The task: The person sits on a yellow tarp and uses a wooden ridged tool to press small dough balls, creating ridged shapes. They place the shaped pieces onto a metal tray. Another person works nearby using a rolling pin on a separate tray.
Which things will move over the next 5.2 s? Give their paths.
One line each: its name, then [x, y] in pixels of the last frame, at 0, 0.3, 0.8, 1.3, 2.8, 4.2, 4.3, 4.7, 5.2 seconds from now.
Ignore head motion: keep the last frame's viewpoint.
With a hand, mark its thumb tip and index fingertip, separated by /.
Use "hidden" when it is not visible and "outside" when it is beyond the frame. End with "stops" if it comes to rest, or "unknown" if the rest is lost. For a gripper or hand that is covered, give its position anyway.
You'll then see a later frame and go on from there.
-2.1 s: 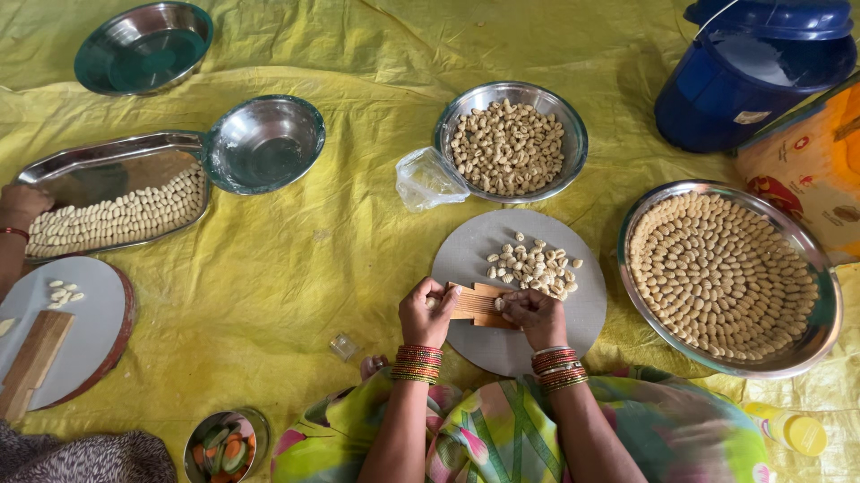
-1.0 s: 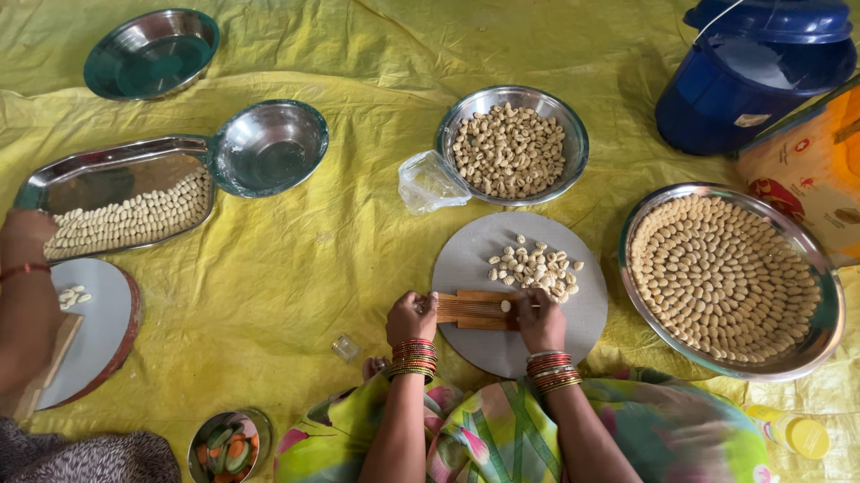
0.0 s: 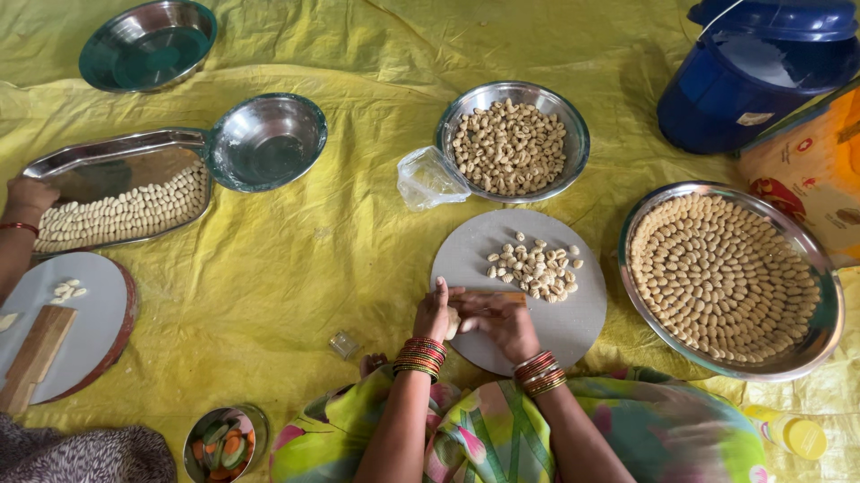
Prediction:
left hand: [438, 275]/[464, 293] [459, 286]/[476, 310] [479, 296]/[485, 315] [470, 308]/[467, 292] [476, 296]/[473, 299] [457, 314]/[448, 295] [453, 310]/[446, 291] [440, 311]/[445, 316] [441, 306]/[421, 318]
right hand: [475, 319]/[471, 304] [467, 328]/[460, 309] [490, 309]/[484, 302] [528, 284]/[532, 274] [567, 260]/[566, 246] [524, 301]/[524, 290] [542, 293]/[542, 278] [542, 296]/[536, 284] [540, 290]/[537, 289]

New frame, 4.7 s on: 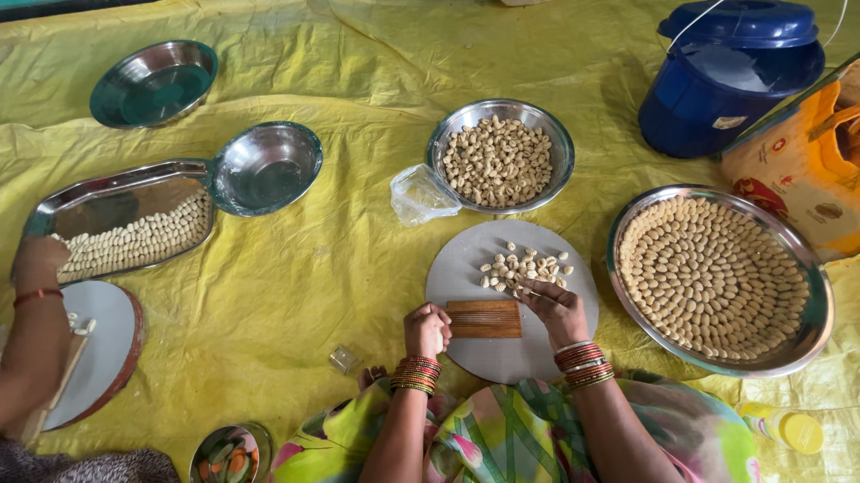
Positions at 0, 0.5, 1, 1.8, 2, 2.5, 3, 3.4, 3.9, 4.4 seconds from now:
lump of pale dough: [438, 341] [435, 330] [431, 318] [428, 319] [426, 319] [424, 319] hidden hidden hidden hidden
small dough piece: hidden hidden [491, 314] [485, 319] [488, 318] [498, 317] [512, 314] hidden hidden hidden
left hand: [436, 316]/[441, 320] [436, 311]/[418, 324] [455, 308]/[446, 319] [450, 309]/[439, 321] [450, 308]/[440, 319] [447, 308]/[440, 316] [439, 312]/[428, 323] [429, 314]/[411, 322] [448, 290]/[457, 282] [463, 299]/[468, 309]
right hand: [534, 297]/[527, 286] [531, 292]/[528, 291] [497, 315]/[494, 307] [491, 320]/[490, 315] [495, 320]/[493, 315] [508, 317]/[508, 313] [494, 314]/[501, 306] [531, 299]/[530, 291] [462, 336]/[452, 319] [495, 312]/[487, 303]

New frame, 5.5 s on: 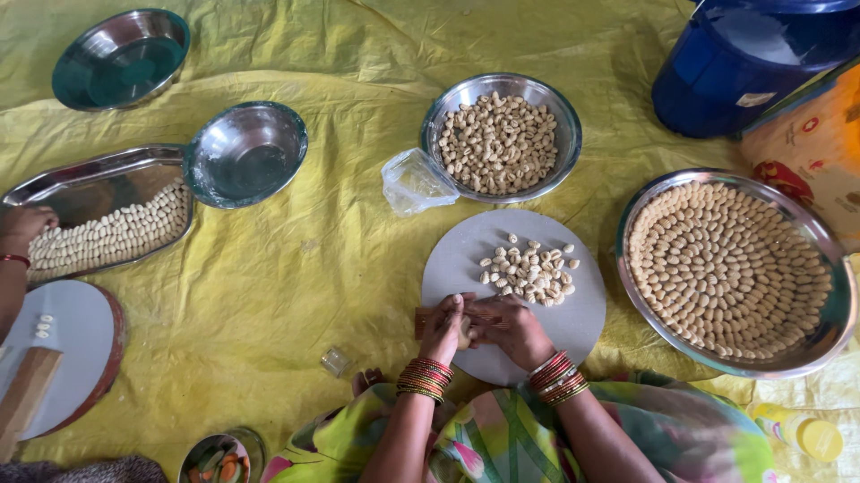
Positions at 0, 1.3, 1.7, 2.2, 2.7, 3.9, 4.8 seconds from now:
lump of pale dough: [464, 331] [456, 340] hidden hidden hidden [425, 311] [422, 310]
small dough piece: hidden hidden [508, 291] [506, 291] [507, 315] [480, 318] [486, 315]
left hand: [456, 302]/[474, 304] [451, 290]/[470, 312] [478, 300]/[482, 326] [435, 295]/[420, 287] [435, 298]/[423, 314] [448, 295]/[432, 314] [445, 295]/[433, 315]
right hand: [479, 332]/[467, 305] [518, 294]/[513, 288] [513, 291]/[510, 287] [507, 291]/[506, 301] [510, 302]/[504, 308] [484, 320]/[481, 312] [493, 315]/[491, 309]

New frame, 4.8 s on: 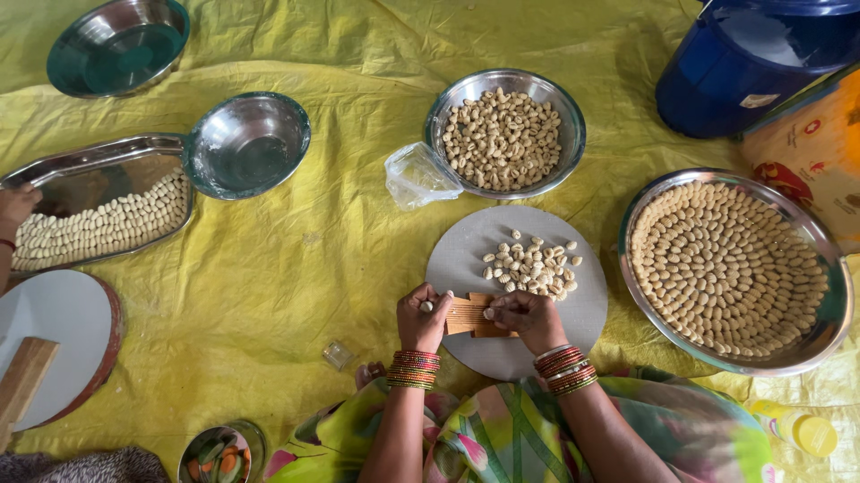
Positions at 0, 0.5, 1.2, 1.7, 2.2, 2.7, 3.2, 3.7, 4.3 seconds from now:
ridged wooden paddle: [465, 315] [468, 316] [470, 317] [471, 326] [476, 339] [482, 328] stops
lump of pale dough: [426, 306] [424, 306] [421, 305] [435, 313] [448, 322] [461, 329] [467, 329] [474, 328] [480, 333]
small dough piece: [489, 313] [495, 312] [502, 312] [514, 310] hidden hidden hidden hidden hidden
left hand: [449, 291]/[437, 312] [448, 292]/[435, 311] [444, 292]/[431, 310] [435, 296]/[423, 315] [454, 306]/[445, 293] [465, 297]/[467, 295] [452, 286]/[466, 280] [471, 298]/[487, 314] [487, 310]/[492, 318]
right hand: [496, 312]/[494, 306] [504, 311]/[503, 307] [514, 311]/[514, 306] [526, 311]/[518, 308] [509, 309]/[513, 305] [517, 298]/[512, 287] [470, 334]/[463, 304] [488, 320]/[480, 308] [515, 291]/[513, 280]

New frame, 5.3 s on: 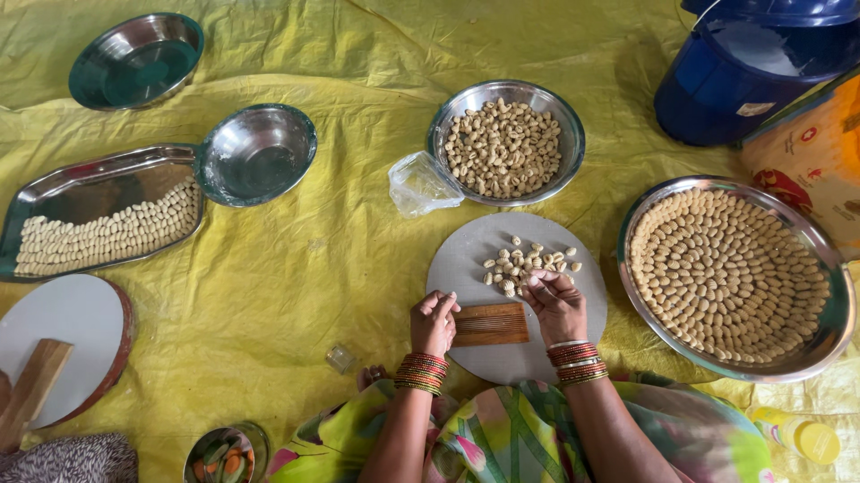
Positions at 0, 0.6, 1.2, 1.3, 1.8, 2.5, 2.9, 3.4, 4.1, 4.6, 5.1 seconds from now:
left hand: [452, 294]/[453, 311] [471, 297]/[481, 314] [477, 304]/[480, 318] [477, 304]/[481, 317] [477, 305]/[475, 317] [460, 316]/[468, 299] [447, 312]/[457, 314] [467, 303]/[463, 319] [454, 306]/[446, 315] [434, 321]/[419, 316] [455, 300]/[443, 301]
right hand: [538, 281]/[540, 276] [496, 311]/[486, 295] [486, 320]/[480, 303] [486, 319]/[480, 304] [487, 318]/[485, 302] [527, 285]/[523, 275] [549, 285]/[541, 271] [528, 284]/[529, 281] [506, 300]/[505, 291] [513, 308]/[507, 310] [501, 310]/[497, 306]

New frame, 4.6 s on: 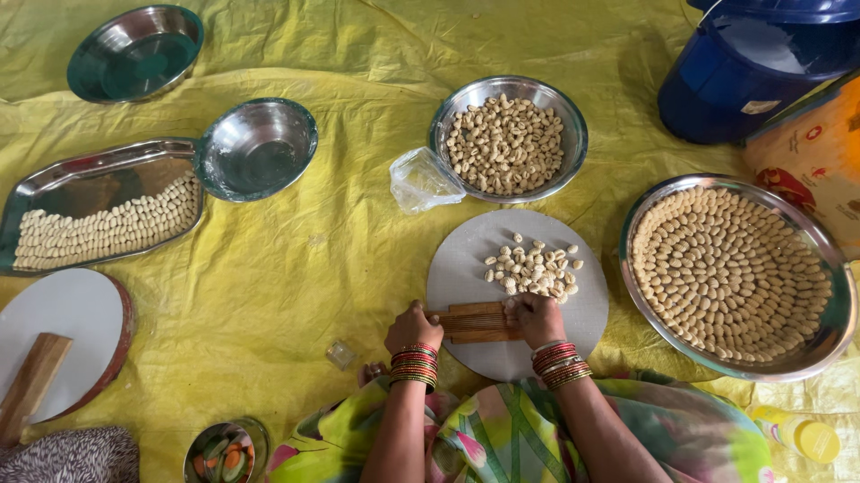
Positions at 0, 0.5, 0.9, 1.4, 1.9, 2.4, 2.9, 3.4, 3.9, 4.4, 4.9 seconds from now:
lump of pale dough: hidden hidden hidden hidden [428, 308] hidden hidden hidden hidden hidden [459, 333]
left hand: [435, 317]/[419, 312] [455, 297]/[443, 298] [456, 296]/[445, 295] [452, 296]/[441, 296] [452, 299]/[440, 298] [446, 298]/[433, 301] [434, 310]/[422, 313] [431, 314]/[418, 312] [444, 295]/[433, 287] [471, 303]/[464, 297] [456, 283]/[470, 288]
right hand: [513, 306]/[508, 308] [502, 307]/[497, 303] [490, 315]/[490, 308] [494, 314]/[497, 309] [501, 314]/[507, 311] [514, 310]/[512, 309] [514, 302]/[517, 301] [526, 307]/[513, 293] [526, 283]/[528, 261] [540, 285]/[534, 269] [499, 305]/[494, 282]

